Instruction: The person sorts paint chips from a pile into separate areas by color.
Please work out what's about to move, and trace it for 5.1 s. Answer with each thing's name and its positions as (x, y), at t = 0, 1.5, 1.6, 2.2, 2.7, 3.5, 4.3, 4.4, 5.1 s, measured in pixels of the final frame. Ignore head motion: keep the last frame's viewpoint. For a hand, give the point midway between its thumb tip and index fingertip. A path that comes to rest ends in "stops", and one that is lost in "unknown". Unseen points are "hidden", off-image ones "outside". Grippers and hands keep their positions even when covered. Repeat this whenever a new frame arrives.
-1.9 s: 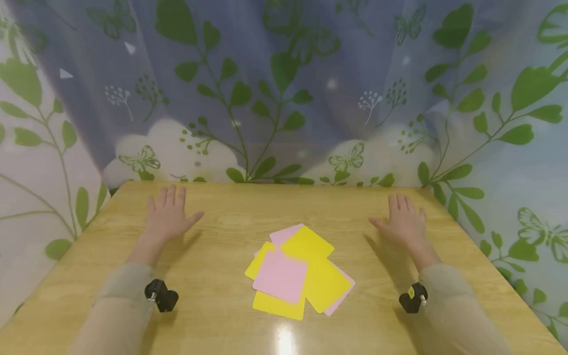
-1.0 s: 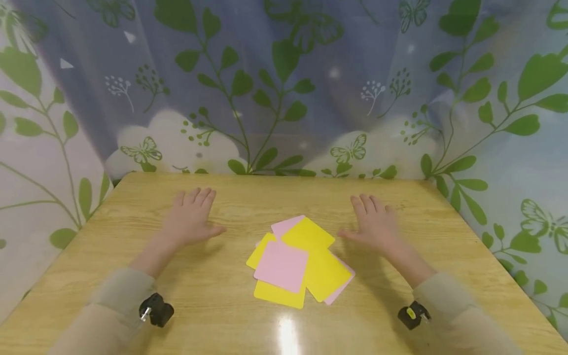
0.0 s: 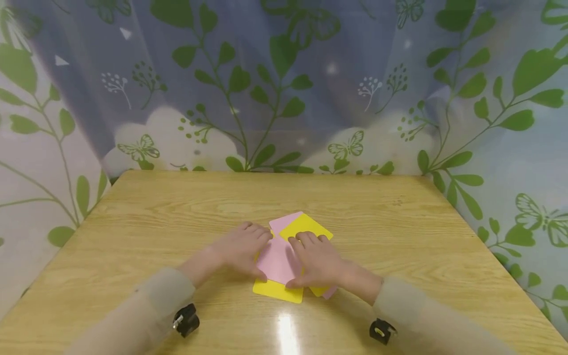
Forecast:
pink paint chip: (279, 260) (277, 262) (277, 261) (277, 265) (271, 259) (265, 255) (216, 249) (209, 250) (188, 254)
left hand: (272, 252) (277, 256) (277, 257) (274, 262) (271, 253) (266, 247) (221, 245) (214, 245) (196, 249)
right hand: (289, 257) (285, 264) (285, 265) (285, 267) (277, 259) (270, 251) (224, 246) (217, 247) (199, 252)

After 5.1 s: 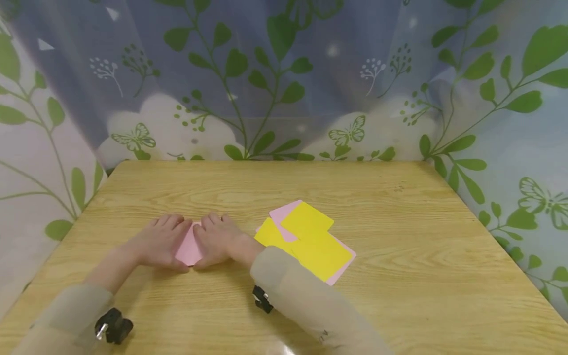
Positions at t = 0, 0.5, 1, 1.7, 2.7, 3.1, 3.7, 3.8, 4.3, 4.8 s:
left hand: (197, 240) (197, 242) (212, 227) (265, 229) (315, 242) (319, 245) stops
right hand: (200, 243) (201, 245) (222, 222) (293, 218) (324, 255) (322, 255) (321, 253) (323, 253) (330, 254) (330, 252)

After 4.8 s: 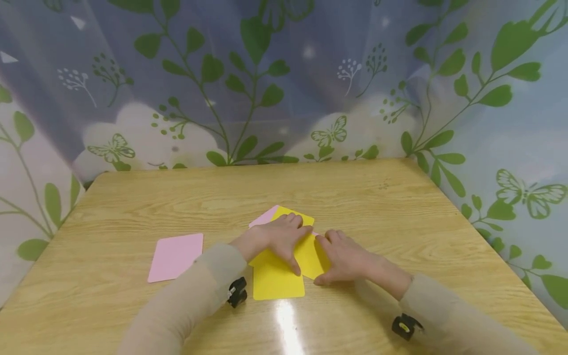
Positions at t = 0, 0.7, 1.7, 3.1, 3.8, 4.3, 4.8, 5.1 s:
yellow paint chip: (311, 257) (308, 257) (307, 258) (316, 242) (349, 240) (370, 240) (379, 240) (381, 241)
left hand: (306, 247) (300, 251) (301, 252) (314, 241) (345, 238) (362, 239) (370, 241) (371, 242)
right hand: (315, 255) (312, 253) (309, 255) (316, 239) (347, 238) (368, 238) (375, 240) (376, 241)

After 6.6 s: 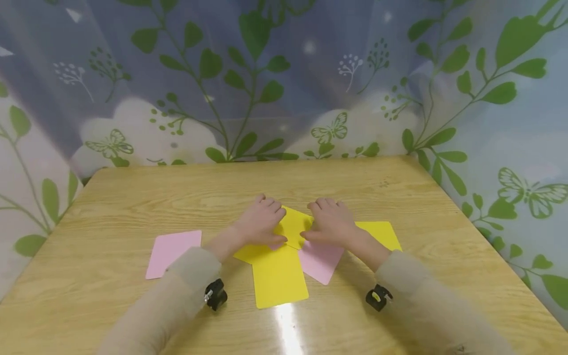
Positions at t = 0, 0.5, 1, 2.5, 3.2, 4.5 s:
right hand: (305, 219) (291, 227) (291, 225) (288, 223) (288, 225) (287, 228)

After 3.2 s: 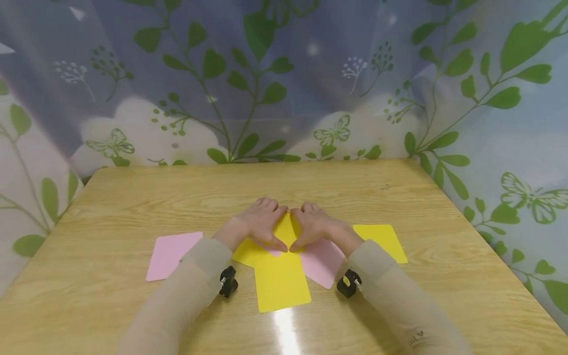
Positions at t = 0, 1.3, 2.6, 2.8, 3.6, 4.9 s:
yellow paint chip: (287, 232) (286, 235) (293, 228) (297, 229) (339, 233) (383, 240)
left hand: (288, 224) (288, 231) (295, 223) (298, 224) (335, 228) (371, 238)
right hand: (290, 227) (289, 230) (295, 225) (298, 225) (335, 231) (381, 238)

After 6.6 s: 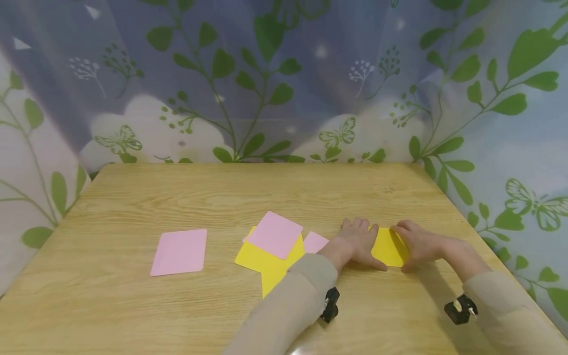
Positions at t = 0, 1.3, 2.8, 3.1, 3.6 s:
left hand: (377, 243) (280, 209) (271, 229) unknown
right hand: (389, 246) (318, 207) (278, 234) stops

